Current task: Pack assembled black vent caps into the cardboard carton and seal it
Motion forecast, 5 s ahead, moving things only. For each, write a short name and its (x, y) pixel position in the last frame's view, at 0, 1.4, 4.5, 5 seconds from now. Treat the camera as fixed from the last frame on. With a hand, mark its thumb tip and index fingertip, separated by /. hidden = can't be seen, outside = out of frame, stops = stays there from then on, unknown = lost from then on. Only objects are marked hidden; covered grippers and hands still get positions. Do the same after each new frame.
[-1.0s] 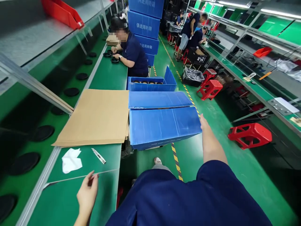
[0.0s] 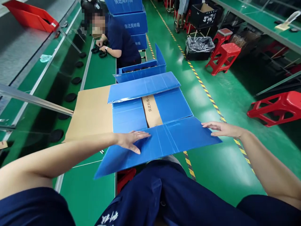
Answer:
blue plastic box with flaps: (153, 119) (147, 116) (141, 129) (135, 111)
brown cardboard sheet: (151, 110) (151, 110) (45, 58) (65, 96)
left hand: (141, 154)/(150, 136) (130, 125)/(126, 128) (26, 151)/(33, 142) unknown
right hand: (209, 135)/(202, 127) (169, 102)/(168, 103) (187, 32)/(194, 10) (171, 128)/(166, 119)

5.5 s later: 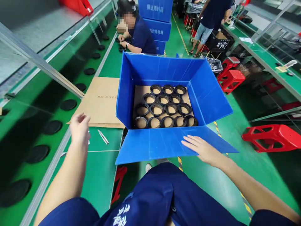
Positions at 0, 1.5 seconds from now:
bunch of black plastic rings: (142, 117) (148, 115)
bunch of black plastic rings: (181, 116) (188, 113)
left hand: (94, 111)/(91, 108) (148, 118)/(150, 113)
right hand: (197, 152)/(184, 145) (180, 123)/(181, 109)

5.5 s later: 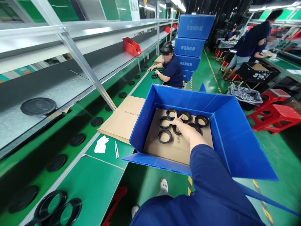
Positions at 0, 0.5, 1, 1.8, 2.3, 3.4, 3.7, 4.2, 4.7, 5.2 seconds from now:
bunch of black plastic rings: (176, 121) (157, 125) (100, 137) (95, 178) (96, 174) stops
black louvered vent cap: (24, 198) (24, 198) (24, 198) (24, 198) (22, 212) outside outside outside outside outside

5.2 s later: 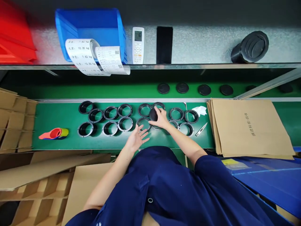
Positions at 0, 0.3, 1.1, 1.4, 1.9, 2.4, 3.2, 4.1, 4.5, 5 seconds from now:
black louvered vent cap: (155, 114) (157, 108) (162, 108) stops
black louvered vent cap: (163, 89) (163, 89) (148, 94) (140, 97) (129, 127) (126, 134) (143, 111) stops
black louvered vent cap: (182, 88) (182, 88) (182, 88) (182, 88) (182, 88) (182, 88) (182, 88) (149, 107) (127, 119) (110, 150)
left hand: (137, 125)/(144, 126) (131, 135)/(135, 134) (131, 136)/(131, 134) (132, 121)/(130, 118) (113, 123)/(127, 115) (108, 126)/(128, 118) (122, 131)/(129, 129) (127, 138)/(129, 135) (123, 122)/(124, 118) (103, 144)/(114, 133)
right hand: (149, 125)/(154, 108) (153, 115)/(157, 101) unknown

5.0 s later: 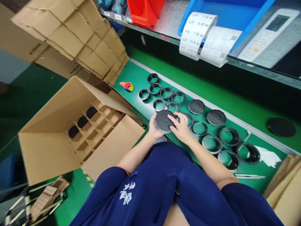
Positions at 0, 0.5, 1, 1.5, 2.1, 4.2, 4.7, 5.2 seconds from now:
black louvered vent cap: (165, 121) (168, 123) (170, 123) (186, 119) (179, 122) hidden hidden hidden
black louvered vent cap: (281, 127) (281, 127) (281, 127) (281, 127) (281, 127) (281, 127) (281, 127) (237, 119)
left hand: (159, 112)/(169, 110) (160, 114)/(172, 111) (162, 112)/(173, 113) (166, 118)/(171, 120) (166, 127)/(166, 127) unknown
right hand: (172, 127)/(170, 117) (179, 122)/(169, 119) (178, 128)/(171, 119) (178, 125)/(188, 112) (175, 124)/(182, 115) (173, 122)/(172, 121) (238, 122)/(241, 119) unknown

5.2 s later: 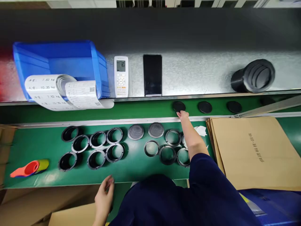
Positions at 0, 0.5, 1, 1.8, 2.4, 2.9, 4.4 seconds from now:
black louvered vent cap: (136, 132) (136, 132) (136, 132) (136, 132) (136, 132) (136, 132) outside
black louvered vent cap: (162, 127) (120, 158) (102, 185) (115, 190) (121, 186) (123, 161) outside
left hand: (115, 181)/(111, 178) (108, 165)/(121, 151) (76, 195)/(101, 175) (92, 195)/(111, 183) (108, 185)/(123, 176) (99, 206)/(105, 200) outside

